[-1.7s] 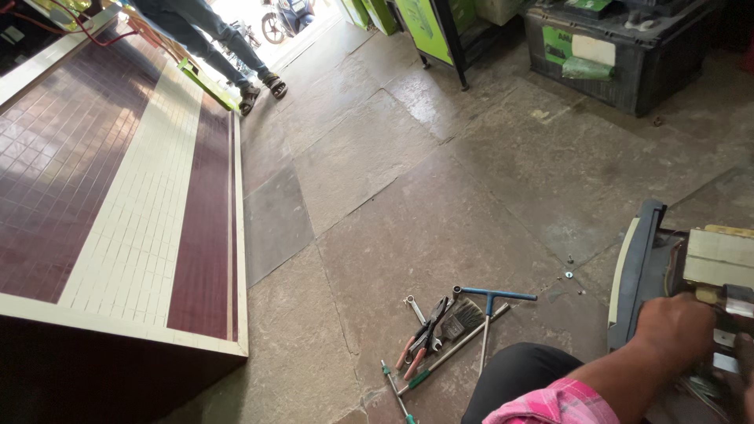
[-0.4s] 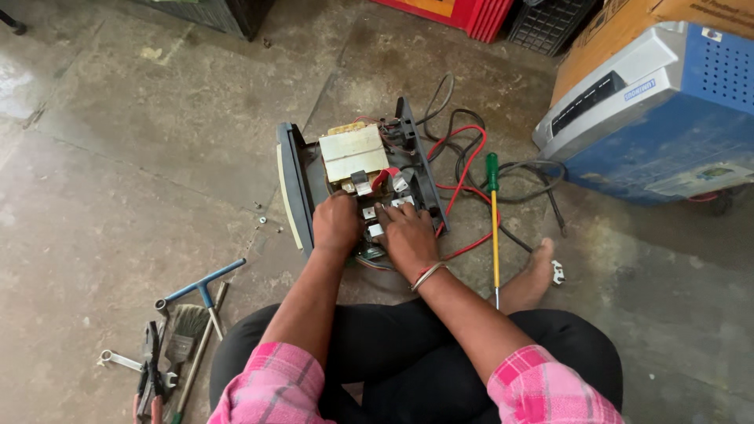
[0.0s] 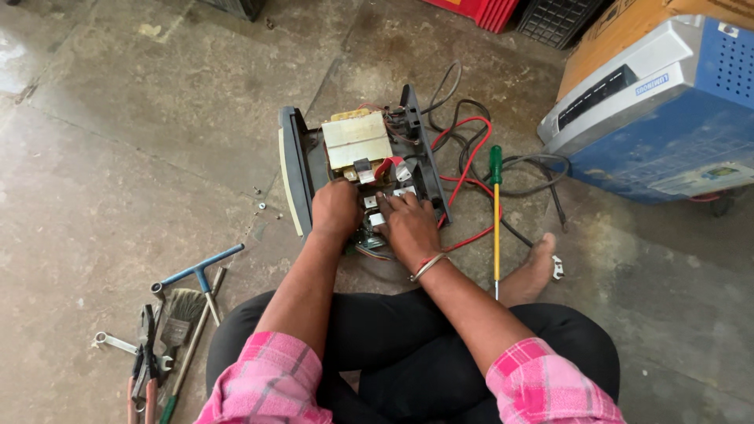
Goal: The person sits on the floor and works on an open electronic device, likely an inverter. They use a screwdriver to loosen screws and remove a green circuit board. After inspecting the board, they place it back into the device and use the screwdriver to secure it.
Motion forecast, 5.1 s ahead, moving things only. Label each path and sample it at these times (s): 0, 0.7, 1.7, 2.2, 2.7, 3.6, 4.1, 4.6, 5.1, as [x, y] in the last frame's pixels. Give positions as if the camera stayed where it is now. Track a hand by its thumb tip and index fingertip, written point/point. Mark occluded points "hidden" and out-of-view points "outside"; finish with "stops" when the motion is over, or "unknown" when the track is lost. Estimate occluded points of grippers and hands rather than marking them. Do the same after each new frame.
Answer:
open grey inverter: [362, 172] [352, 181] [274, 212] [274, 212] [274, 212] [274, 212] [274, 212] [274, 212] [344, 195]
left hand: [357, 200]/[353, 201] [325, 188]/[324, 187] [358, 221]/[358, 224] [366, 226]/[367, 224] [372, 213]/[371, 219] [376, 223]/[374, 220] [376, 227]/[370, 220] [412, 206]/[399, 197] [400, 301]/[397, 301]
right hand: [375, 230]/[378, 195] [375, 235]/[377, 199] [347, 248]/[350, 228] [355, 251]/[359, 232] [358, 255]/[360, 237] [349, 249]/[351, 232] [337, 247]/[337, 230] [332, 248]/[331, 232] [379, 233]/[377, 219]

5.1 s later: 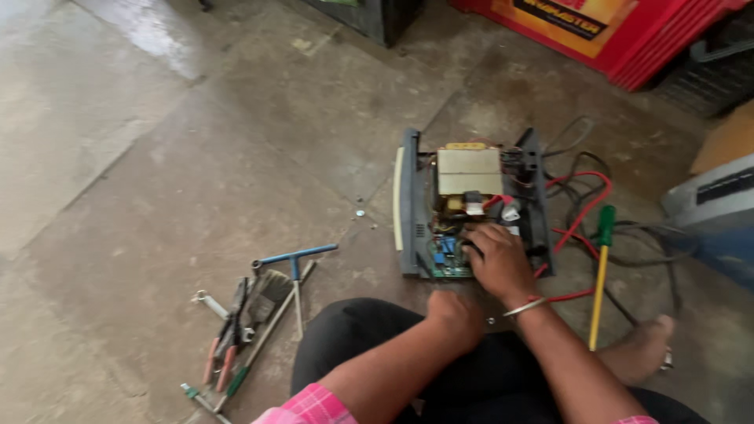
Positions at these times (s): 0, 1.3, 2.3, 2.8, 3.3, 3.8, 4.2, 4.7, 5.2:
open grey inverter: [471, 206] [453, 194] [450, 200] [455, 201] stops
left hand: [472, 324]/[467, 323] [472, 317]/[462, 300] [480, 316]/[471, 306] [476, 314]/[471, 305] [474, 316]/[471, 304] [480, 321]/[476, 309] [491, 322]/[483, 305] [499, 317]/[496, 308] [504, 321]/[500, 307]
right hand: [466, 250]/[466, 235] [441, 252]/[448, 247] [441, 255]/[449, 250] [442, 256]/[451, 251] [441, 255]/[449, 251] [438, 253]/[446, 249] [442, 249]/[446, 241] [454, 250]/[458, 247] [464, 253]/[468, 250]

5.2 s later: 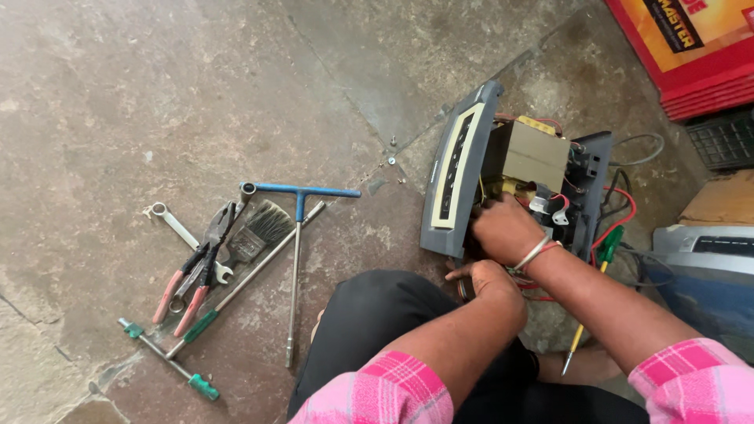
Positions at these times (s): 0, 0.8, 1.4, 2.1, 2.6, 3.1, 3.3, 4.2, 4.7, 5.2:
open grey inverter: [518, 188] [517, 189] [519, 195] [519, 190] [515, 189] [535, 179] [541, 185] [541, 185] [541, 185] [531, 188]
left hand: [488, 308]/[482, 293] [497, 319]/[491, 293] [505, 324]/[497, 298] [506, 325]/[498, 296] [490, 330]/[479, 309] [496, 362]/[474, 324] [502, 361]/[481, 316] [507, 380]/[489, 322] [501, 288]/[498, 266] [500, 250]/[507, 223]
right hand: [483, 235]/[485, 233] [481, 241]/[473, 232] [480, 248]/[474, 233] [491, 245]/[480, 231] [498, 259]/[504, 232] [519, 264]/[515, 233] [521, 266]/[518, 233] [521, 264]/[523, 220] [579, 246]/[585, 221] [581, 246]/[595, 221]

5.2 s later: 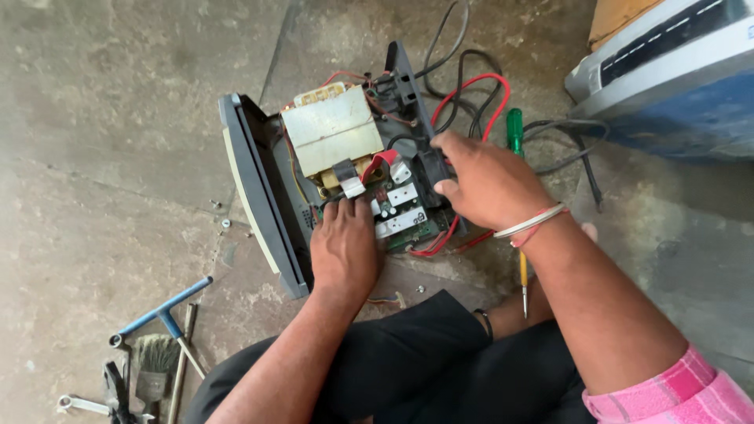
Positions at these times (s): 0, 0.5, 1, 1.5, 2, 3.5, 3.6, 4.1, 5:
red, yellow and black wire bundle with connector: [288, 181] [288, 181] [289, 175] [290, 169] [289, 173] [287, 164] [288, 166] [278, 176] [281, 172]
left hand: [373, 235]/[362, 204] [369, 240]/[361, 210] [304, 212]/[321, 195] [331, 220]/[335, 223] [333, 219]/[339, 222] [313, 210]/[313, 208] [319, 217]/[319, 215] [316, 212]/[321, 213] [323, 217]/[326, 220]
right hand: [440, 186]/[443, 146] [438, 187]/[444, 146] [435, 191]/[436, 156] [387, 246]/[361, 211] [365, 260]/[352, 198] [358, 253]/[353, 192] [358, 252]/[353, 193] [353, 261]/[346, 196] [348, 238]/[340, 206]

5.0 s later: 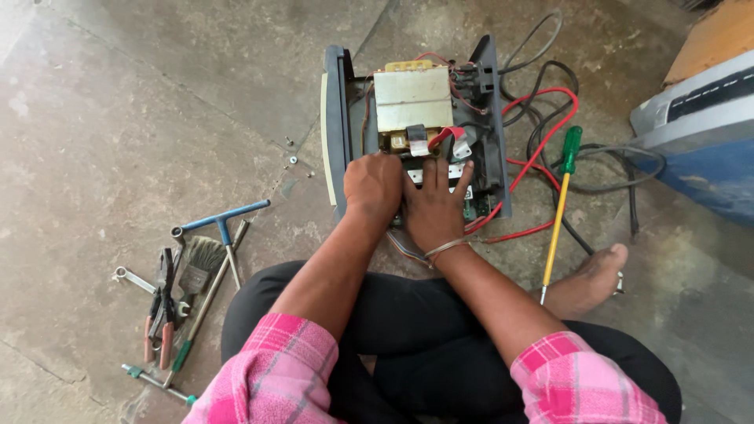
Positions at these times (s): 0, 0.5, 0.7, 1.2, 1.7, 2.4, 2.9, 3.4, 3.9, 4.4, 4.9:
red, yellow and black wire bundle with connector: [364, 130] [367, 125] [366, 125] [366, 124] [362, 125] [364, 128] [367, 133] [347, 112] [292, 72] [308, 94] [358, 111]
left hand: [388, 173]/[389, 178] [377, 172]/[374, 175] [372, 183]/[372, 181] [381, 185]/[372, 179] [380, 176]/[372, 184] [385, 187]/[379, 193] [384, 180]/[378, 178] [357, 159]/[360, 141] [271, 70]/[266, 44] [284, 118]/[309, 102] [349, 157]/[344, 136]
right hand: [404, 195]/[405, 167] [397, 195]/[403, 171] [396, 197]/[402, 171] [398, 203]/[404, 159] [391, 206]/[416, 159] [407, 192]/[416, 161] [402, 191]/[413, 155] [376, 214]/[419, 164] [379, 209]/[406, 156] [453, 192]/[464, 155] [450, 193]/[454, 161]

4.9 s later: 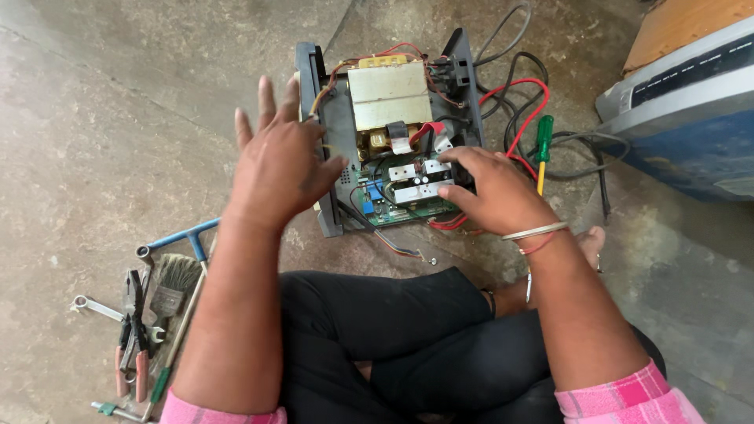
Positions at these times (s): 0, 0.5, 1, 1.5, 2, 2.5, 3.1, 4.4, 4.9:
left hand: [336, 161]/[329, 138] [358, 164]/[361, 167] [360, 160]/[357, 173] [359, 155]/[355, 164] [359, 154]/[356, 160] [363, 159]/[363, 150] [394, 203]/[399, 196] [336, 92]/[336, 91] [342, 86]/[343, 80]
right hand: [442, 192]/[444, 159] [415, 197]/[425, 165] [384, 232]/[378, 184] [394, 209]/[376, 175] [393, 197]/[374, 177] [396, 220]/[389, 176] [484, 203]/[475, 189] [414, 224]/[413, 191] [424, 189]/[406, 165]

